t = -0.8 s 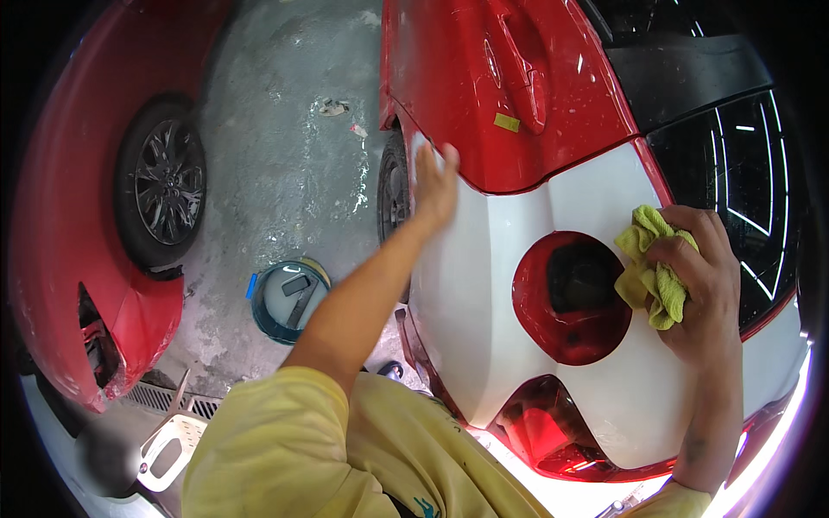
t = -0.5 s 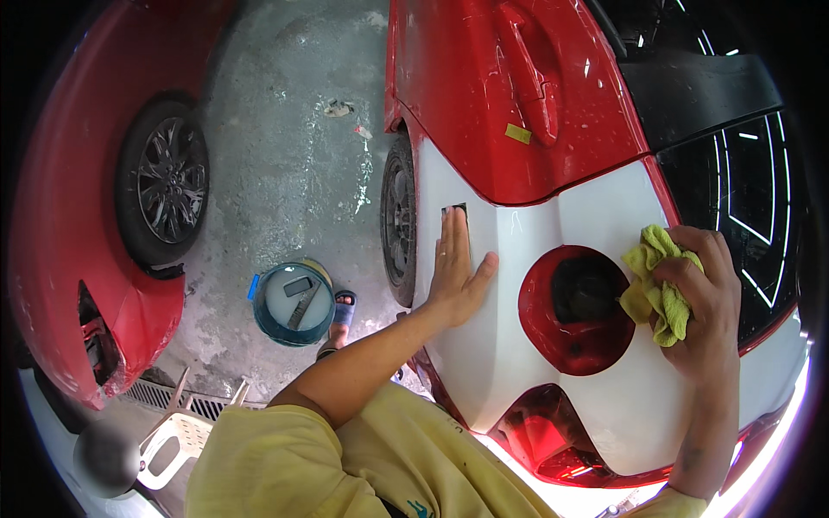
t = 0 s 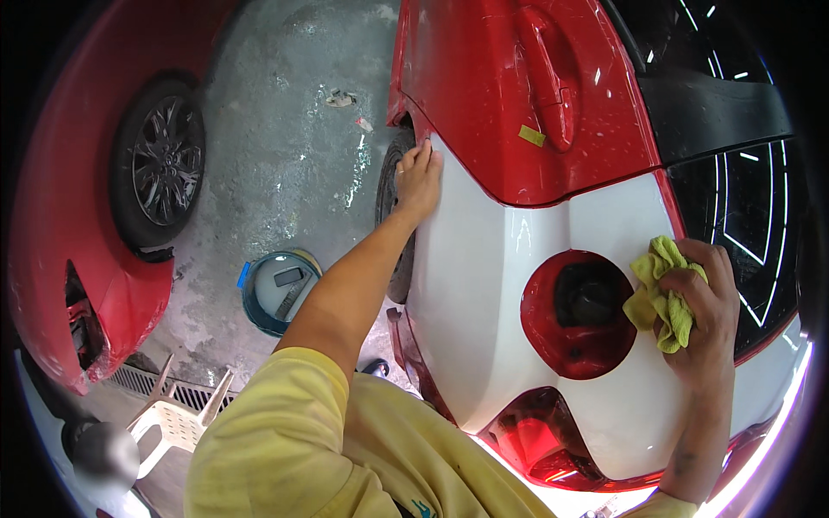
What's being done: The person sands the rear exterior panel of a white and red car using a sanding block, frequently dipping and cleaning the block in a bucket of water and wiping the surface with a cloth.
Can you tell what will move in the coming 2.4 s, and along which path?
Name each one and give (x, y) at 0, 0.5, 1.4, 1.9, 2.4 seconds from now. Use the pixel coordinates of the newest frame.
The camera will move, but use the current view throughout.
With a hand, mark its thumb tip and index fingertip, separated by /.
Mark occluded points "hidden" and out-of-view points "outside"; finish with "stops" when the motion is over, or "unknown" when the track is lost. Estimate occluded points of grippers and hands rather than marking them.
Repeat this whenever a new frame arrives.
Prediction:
yellow-green cloth: (663, 293) (661, 292) (660, 290) (658, 281) (667, 393)
small dark sanding block: (420, 153) hidden hidden (432, 160) (420, 268)
left hand: (436, 153)/(419, 142) (463, 158)/(433, 148) (447, 138)/(423, 130) (456, 182)/(427, 157) (458, 300)/(425, 263)
right hand: (661, 311)/(671, 278) (659, 316)/(672, 280) (651, 309)/(670, 278) (659, 289)/(671, 269) (674, 386)/(678, 387)

